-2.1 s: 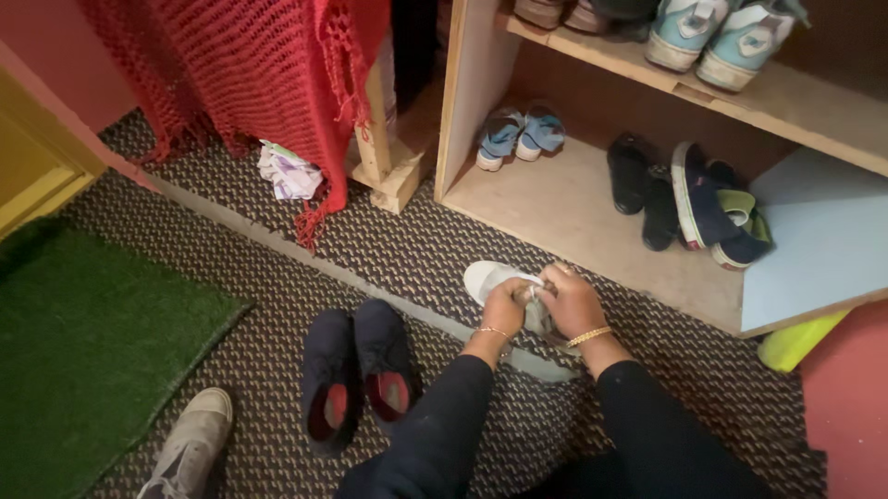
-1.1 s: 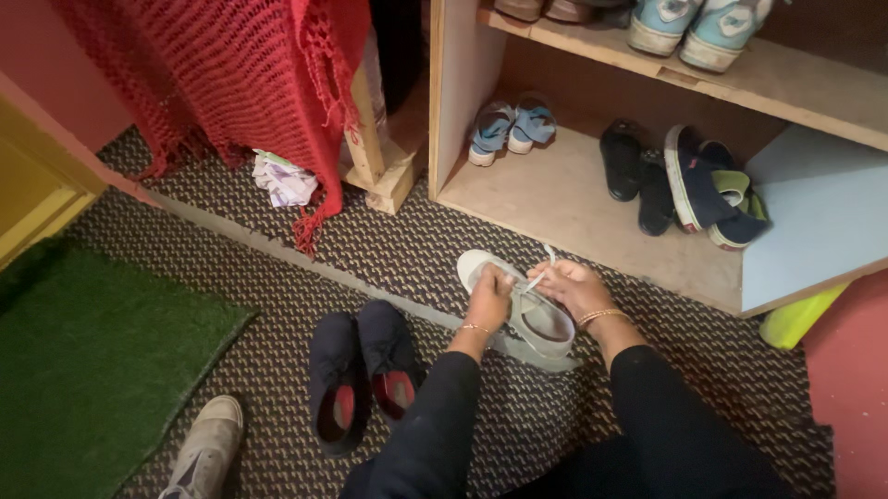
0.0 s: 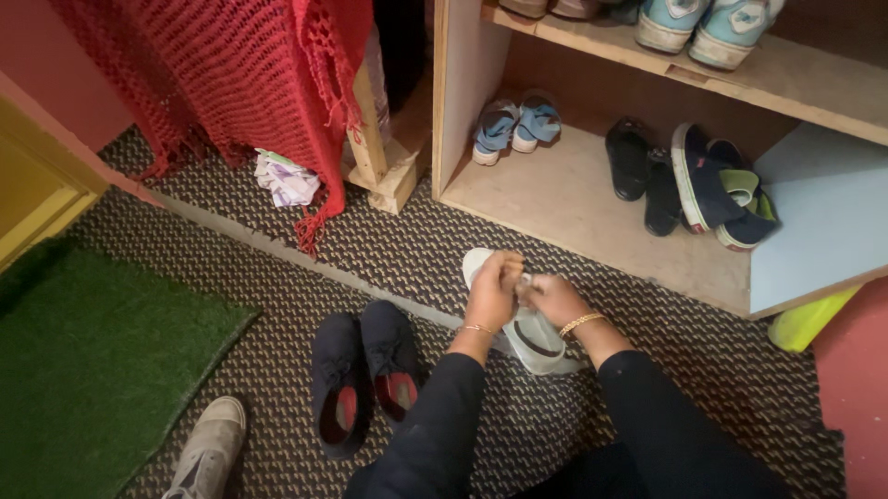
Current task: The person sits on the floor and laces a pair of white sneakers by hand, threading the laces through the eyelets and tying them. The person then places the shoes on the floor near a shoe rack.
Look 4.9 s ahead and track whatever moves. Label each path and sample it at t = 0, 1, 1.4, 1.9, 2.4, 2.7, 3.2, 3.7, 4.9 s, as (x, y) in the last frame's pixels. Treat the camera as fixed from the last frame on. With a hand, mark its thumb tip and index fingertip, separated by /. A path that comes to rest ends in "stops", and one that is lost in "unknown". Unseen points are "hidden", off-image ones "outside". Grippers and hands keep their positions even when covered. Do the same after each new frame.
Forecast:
white canvas sneaker: (519, 316) (515, 308) (514, 310) (513, 311) (513, 309) (513, 309) (507, 298) (521, 268) (452, 310)
left hand: (516, 270)/(519, 261) (508, 289)/(514, 284) (510, 287)/(509, 285) (509, 289)/(511, 281) (495, 293)/(490, 289) (493, 288)/(486, 284) (502, 326)/(470, 283) (509, 278)/(477, 247) (449, 317)/(410, 287)
right hand: (519, 288)/(524, 298) (516, 293)/(523, 288) (523, 285)/(526, 278) (519, 286)/(524, 280) (532, 299)/(538, 292) (530, 310)/(539, 296) (525, 294)/(529, 287) (527, 281)/(542, 272) (474, 272)/(477, 243)

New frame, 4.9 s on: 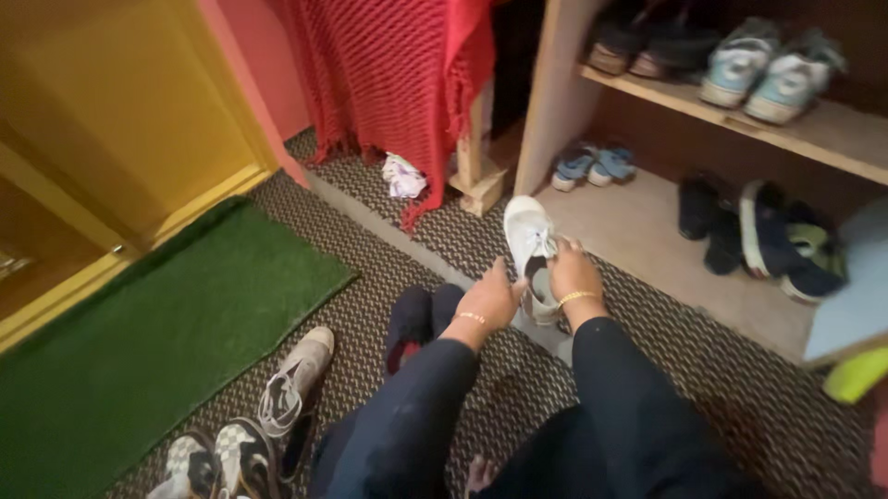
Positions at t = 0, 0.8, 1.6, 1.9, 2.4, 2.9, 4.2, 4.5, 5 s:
white canvas sneaker: (533, 256) (450, 235) (490, 258) stops
white shoelace: hidden hidden hidden hidden hidden (248, 300) (206, 263) (195, 268) (205, 275)
left hand: (525, 282)/(497, 259) (343, 288)/(334, 295) (296, 319)/(299, 317) (294, 348)/(299, 349) (309, 362)/(311, 359) (237, 294)/(238, 290) (39, 337)/(44, 348) outside outside
right hand: (549, 258)/(555, 238) (452, 233)/(463, 223) (270, 283)/(270, 269) (252, 304)/(254, 290) (259, 319)/(259, 305) (237, 307)/(234, 300) (294, 224)/(298, 219) (321, 211)/(324, 205) (361, 193)/(359, 183)

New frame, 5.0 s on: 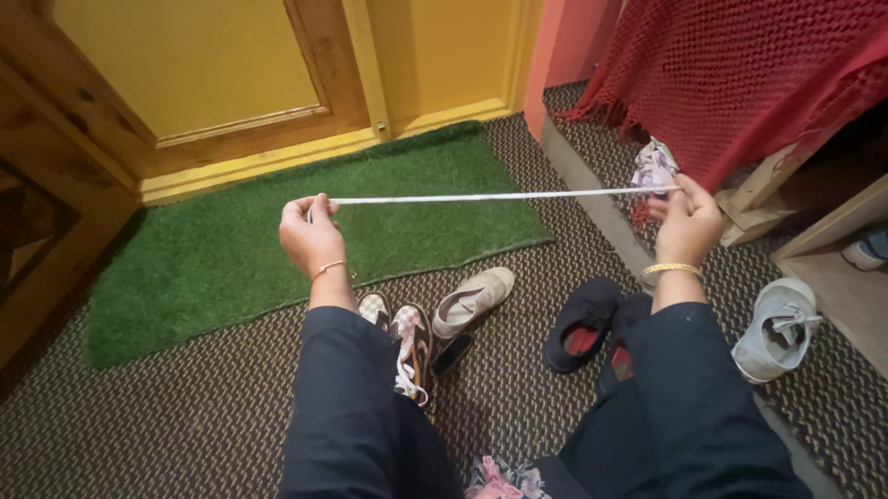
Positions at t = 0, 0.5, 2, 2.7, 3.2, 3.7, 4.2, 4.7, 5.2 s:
off-white canvas sneaker: (472, 301) (472, 301) (476, 304) (503, 276) (493, 108) (446, 174) (436, 171) (442, 175) (442, 179)
white shoelace: (502, 197) (517, 209) (560, 264) (556, 260) (520, 261) (530, 286) (483, 288) (487, 284) (482, 331)
left hand: (320, 195)/(322, 202) (315, 203)/(313, 210) (474, 306)/(468, 308) (502, 278)/(491, 273) (464, 149)/(459, 118) (457, 192)/(436, 163) (462, 198)/(445, 166) (464, 202)/(448, 173) (466, 202)/(448, 177)
right hand: (678, 186)/(678, 174) (729, 196)/(734, 190) (588, 199)/(596, 180) (589, 214)/(593, 209) (544, 193)/(549, 187) (527, 194)/(527, 185) (486, 193)/(489, 186) stops

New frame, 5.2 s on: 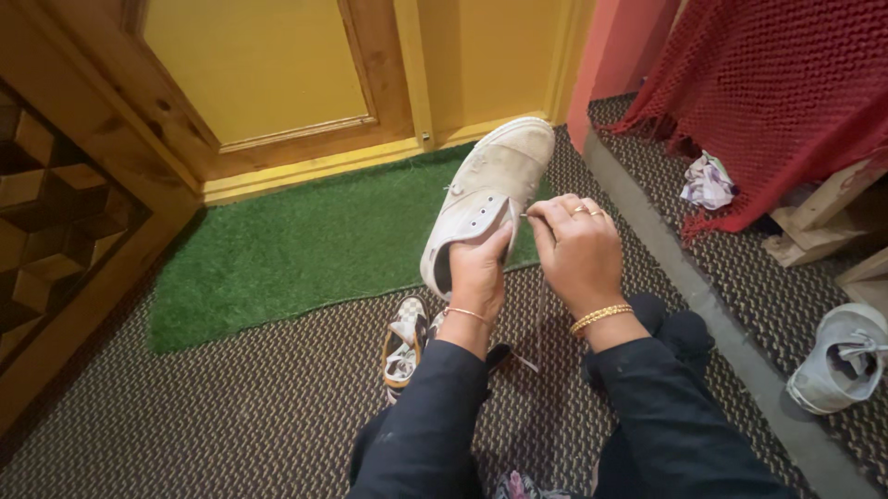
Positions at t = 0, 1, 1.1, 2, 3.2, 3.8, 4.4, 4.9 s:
off-white canvas sneaker: (487, 204) (478, 221) (478, 223) (483, 228) (466, 211) (438, 214) (462, 202) (471, 214)
white shoelace: (524, 360) (518, 239) (517, 238) (520, 236) (489, 237) (584, 221) (542, 257) (529, 314)
left hand: (509, 226)/(491, 200) (526, 240)/(524, 221) (526, 244)/(524, 220) (517, 238)/(516, 224) (514, 250)/(521, 253) (465, 214)/(453, 210) (484, 216)/(478, 200) (506, 231)/(505, 221)
right hand: (531, 220)/(534, 215) (523, 234)/(520, 220) (524, 234)/(517, 219) (521, 238)/(524, 233) (475, 296)/(474, 284) (740, 212)/(745, 220) (635, 186)/(632, 181) (515, 235)/(520, 224)

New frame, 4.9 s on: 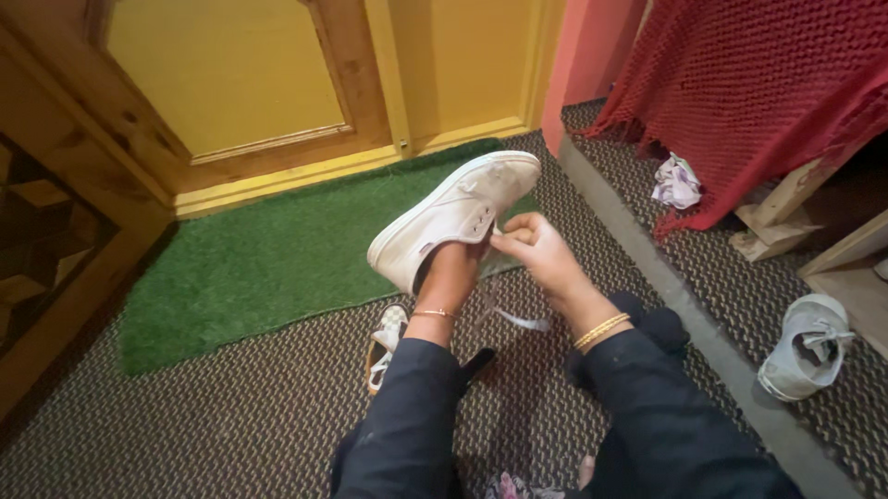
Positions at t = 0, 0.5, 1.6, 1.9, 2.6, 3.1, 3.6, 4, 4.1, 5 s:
off-white canvas sneaker: (452, 218) (454, 221) (442, 235) (444, 235) (473, 231) (471, 238) (479, 234) (476, 233) (478, 232) (482, 228)
white shoelace: (511, 313) (524, 283) (556, 214) (558, 222) (510, 266) (511, 228) hidden hidden hidden (513, 220)
left hand: (486, 234)/(485, 224) (490, 237)/(486, 229) (462, 231)/(463, 225) (459, 227)/(459, 222) (497, 236)/(495, 226) (504, 249)/(504, 243) (504, 249)/(511, 237) (467, 239)/(492, 222) (468, 239)/(495, 222) (476, 245)/(500, 226)
right hand: (495, 237)/(500, 227) (508, 246)/(502, 241) (743, 162)/(712, 189) (700, 161)/(707, 143) (507, 236)/(509, 230) (503, 232)/(497, 227) (509, 231)/(499, 223) (498, 236)/(496, 229) (495, 237)/(498, 229) (509, 229)/(506, 223)

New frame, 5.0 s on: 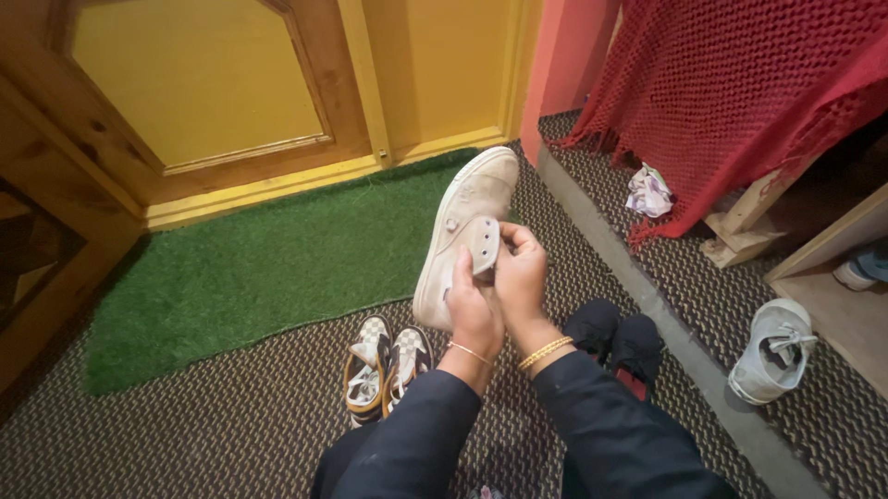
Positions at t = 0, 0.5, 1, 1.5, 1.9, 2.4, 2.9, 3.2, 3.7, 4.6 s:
off-white canvas sneaker: (465, 234) (460, 242) (458, 253) (453, 237) (415, 243) (449, 250) (460, 250) (457, 253) (452, 251) (460, 253)
white shoelace: (495, 226) (494, 231) (493, 234) (517, 214) (544, 208) (481, 277) (488, 250) (510, 309) (487, 246) (496, 281)
left hand: (460, 251)/(483, 232) (459, 253)/(479, 237) (467, 252)/(492, 254) (471, 256)/(480, 248) (429, 235)/(434, 226) (459, 246)/(457, 235) (482, 253)/(477, 240) (488, 256)/(482, 243) (490, 256)/(484, 247) (497, 258)/(489, 243)
right hand: (492, 235)/(488, 229) (500, 227)/(502, 214) (492, 232)/(493, 228) (583, 191)/(579, 191) (725, 184)/(722, 185) (501, 246)/(498, 238) (492, 240)/(495, 235) (497, 237)/(498, 232) (495, 247)/(505, 249) (497, 243)/(494, 235)

